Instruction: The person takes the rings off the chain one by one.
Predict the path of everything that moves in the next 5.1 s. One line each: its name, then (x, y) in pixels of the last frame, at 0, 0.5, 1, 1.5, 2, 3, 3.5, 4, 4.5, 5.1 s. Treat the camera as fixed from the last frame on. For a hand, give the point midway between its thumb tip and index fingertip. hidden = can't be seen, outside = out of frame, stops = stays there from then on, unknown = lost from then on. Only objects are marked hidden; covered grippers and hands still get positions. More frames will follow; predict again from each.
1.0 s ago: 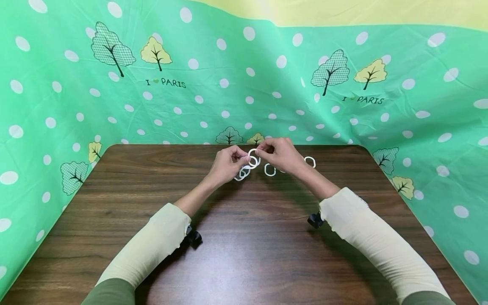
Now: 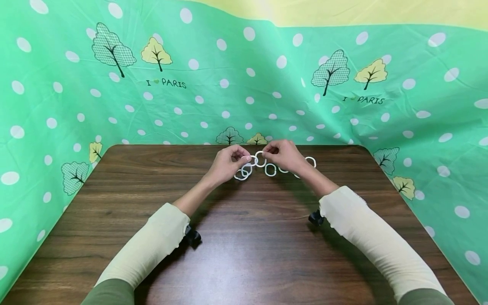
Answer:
white plastic ring: (247, 170) (247, 169) (247, 169) (247, 169) (247, 169) (249, 167) (250, 165) (250, 166) (252, 163) (253, 162)
right hand: (270, 154) (269, 158) (278, 152) (282, 154) (282, 156) (269, 164) (265, 158) (264, 153) stops

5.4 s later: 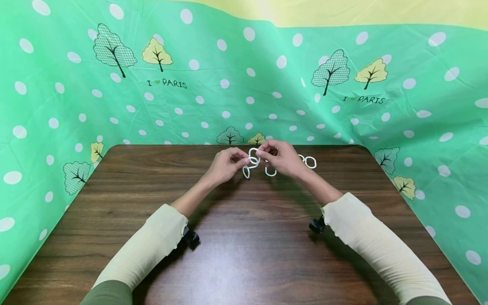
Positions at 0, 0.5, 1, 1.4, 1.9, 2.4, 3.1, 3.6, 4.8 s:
white plastic ring: (254, 155) (254, 156) (254, 158) (254, 160) (256, 161) (256, 158) (265, 158) (260, 168) (259, 175)
right hand: (264, 154) (264, 155) (264, 156) (264, 157) (264, 158) (266, 154) (276, 154) (270, 163) (264, 164)

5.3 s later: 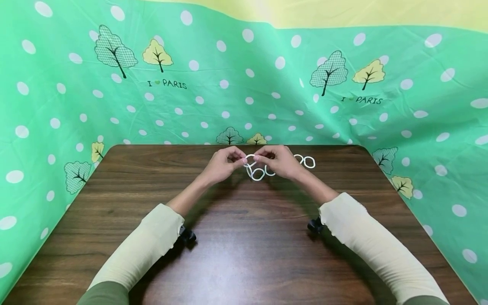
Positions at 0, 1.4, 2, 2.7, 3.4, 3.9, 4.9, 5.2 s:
white plastic ring: (250, 160) (251, 154) (253, 156) (255, 160) (253, 163) (255, 164) (271, 173) (279, 177)
white plastic ring: (249, 172) (249, 166) (248, 164) (251, 164) (247, 168) (252, 169) (241, 170) (240, 171)
left hand: (253, 160) (258, 172) (256, 170) (256, 163) (255, 165) (256, 168) (245, 169) (243, 171)
right hand: (262, 158) (262, 153) (265, 154) (264, 156) (259, 158) (262, 159) (281, 168) (288, 171)

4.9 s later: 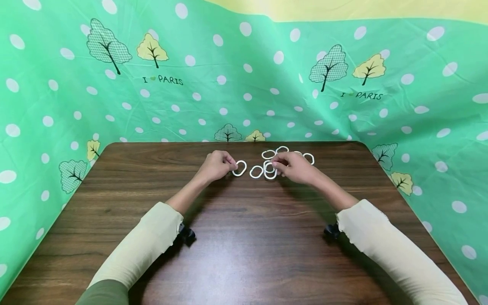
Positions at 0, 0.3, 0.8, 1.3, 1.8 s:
white plastic ring: (270, 171) (278, 174) (280, 177) stops
right hand: (280, 166) (287, 169) (292, 173) stops

